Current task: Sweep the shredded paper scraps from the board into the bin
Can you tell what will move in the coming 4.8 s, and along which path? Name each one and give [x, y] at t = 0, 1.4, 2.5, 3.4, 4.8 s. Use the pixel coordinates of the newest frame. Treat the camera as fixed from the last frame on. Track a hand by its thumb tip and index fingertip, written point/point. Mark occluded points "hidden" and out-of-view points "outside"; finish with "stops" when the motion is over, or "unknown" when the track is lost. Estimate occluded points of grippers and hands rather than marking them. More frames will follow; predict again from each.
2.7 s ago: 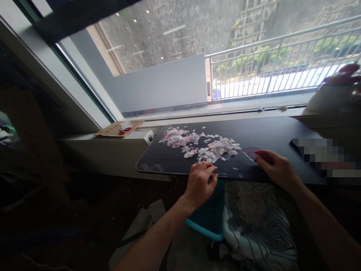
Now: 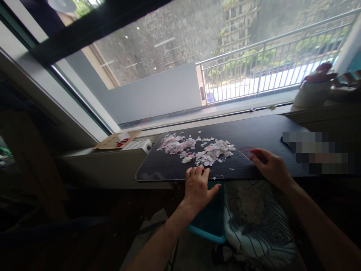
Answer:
transparent pink protractor: [248, 154] [230, 161] [234, 160] [238, 161] [236, 163]
left hand: [218, 185]/[210, 170] [179, 158]/[180, 155] [179, 160]/[180, 158] stops
right hand: [252, 157]/[250, 152] [235, 160]/[229, 156] [241, 157]/[235, 156] [245, 159]/[239, 159] [243, 163]/[237, 162]

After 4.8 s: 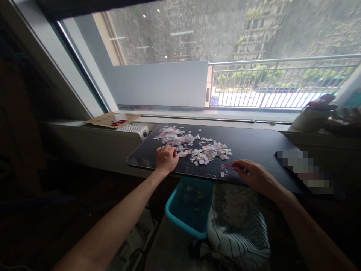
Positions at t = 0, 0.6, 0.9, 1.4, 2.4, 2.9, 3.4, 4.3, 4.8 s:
transparent pink protractor: [230, 167] [233, 175] [232, 175] [222, 167] [212, 174] [212, 177] [219, 165] [232, 167] [231, 167]
right hand: [237, 168]/[232, 166] [238, 174]/[234, 173] [239, 175]/[234, 175] [227, 169]/[221, 166] [221, 178]/[214, 176] [219, 180]/[213, 179] [226, 164]/[219, 163] [241, 168]/[234, 165] [237, 170]/[232, 167]

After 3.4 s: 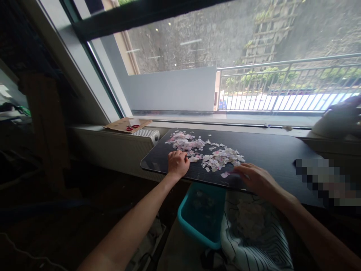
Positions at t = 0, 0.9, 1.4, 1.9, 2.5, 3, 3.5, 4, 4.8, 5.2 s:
transparent pink protractor: [231, 171] [245, 173] [245, 173] [245, 180] [233, 176] [253, 187] [244, 158] [245, 164] [242, 164] [245, 165]
right hand: [239, 170]/[231, 169] [255, 175]/[248, 171] [252, 177]/[246, 174] [254, 182]/[246, 180] [238, 176]/[230, 177] [260, 186]/[251, 185] [249, 160]/[242, 157] [251, 166]/[244, 164] stops

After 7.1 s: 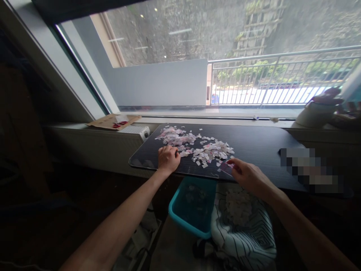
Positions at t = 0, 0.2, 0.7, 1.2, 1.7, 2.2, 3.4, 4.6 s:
transparent pink protractor: [227, 168] [216, 170] [219, 170] [220, 170] [213, 178] [235, 161] [243, 166] [243, 172]
right hand: [232, 169]/[225, 164] [224, 172]/[217, 167] [226, 171]/[219, 166] [225, 172]/[219, 167] [224, 176]/[216, 171] [245, 164]/[237, 158] [250, 165]/[242, 163] [252, 173]/[243, 170]

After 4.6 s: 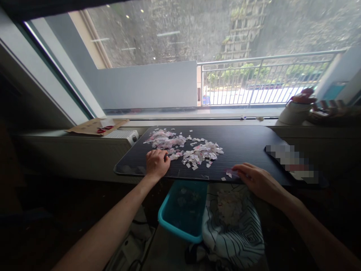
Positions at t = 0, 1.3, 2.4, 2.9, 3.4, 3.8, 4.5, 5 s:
transparent pink protractor: [232, 172] [218, 161] [224, 173] [222, 175] [227, 179] [223, 173] [226, 150] [218, 150]
left hand: [167, 157]/[168, 155] [167, 157]/[168, 155] [167, 157]/[168, 155] [167, 157]/[168, 155] [167, 157]/[169, 155] [167, 157]/[168, 155] [171, 150]/[174, 147] [174, 156]/[177, 152]
right hand: [240, 173]/[232, 171] [223, 162]/[217, 161] [231, 172]/[223, 171] [229, 174]/[221, 174] [236, 178]/[227, 176] [231, 173]/[224, 171] [224, 151]/[226, 143] [220, 153]/[218, 148]

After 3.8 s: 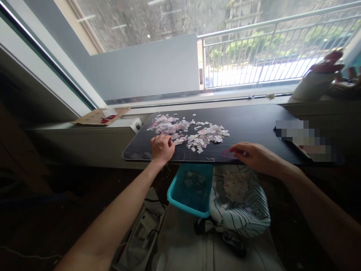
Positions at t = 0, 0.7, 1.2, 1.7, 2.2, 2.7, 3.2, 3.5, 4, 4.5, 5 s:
transparent pink protractor: [228, 154] [232, 131] [223, 131] [227, 136] [240, 141] [236, 138] [240, 145] [244, 148] [243, 149] [237, 148] [219, 153]
left hand: [171, 142]/[172, 140] [175, 134]/[178, 131] [177, 140]/[181, 136] [219, 193]/[217, 190] [213, 193]/[217, 189] [191, 165]/[195, 163] [175, 141]/[176, 141] stops
right hand: [237, 153]/[230, 152] [229, 132]/[232, 123] [226, 135]/[224, 129] [229, 138]/[228, 133] [245, 142]/[243, 136] [243, 139]/[241, 135] [246, 145]/[245, 139] [250, 148]/[250, 141] [249, 150]/[249, 142] [238, 150]/[237, 142] [223, 155]/[220, 147]

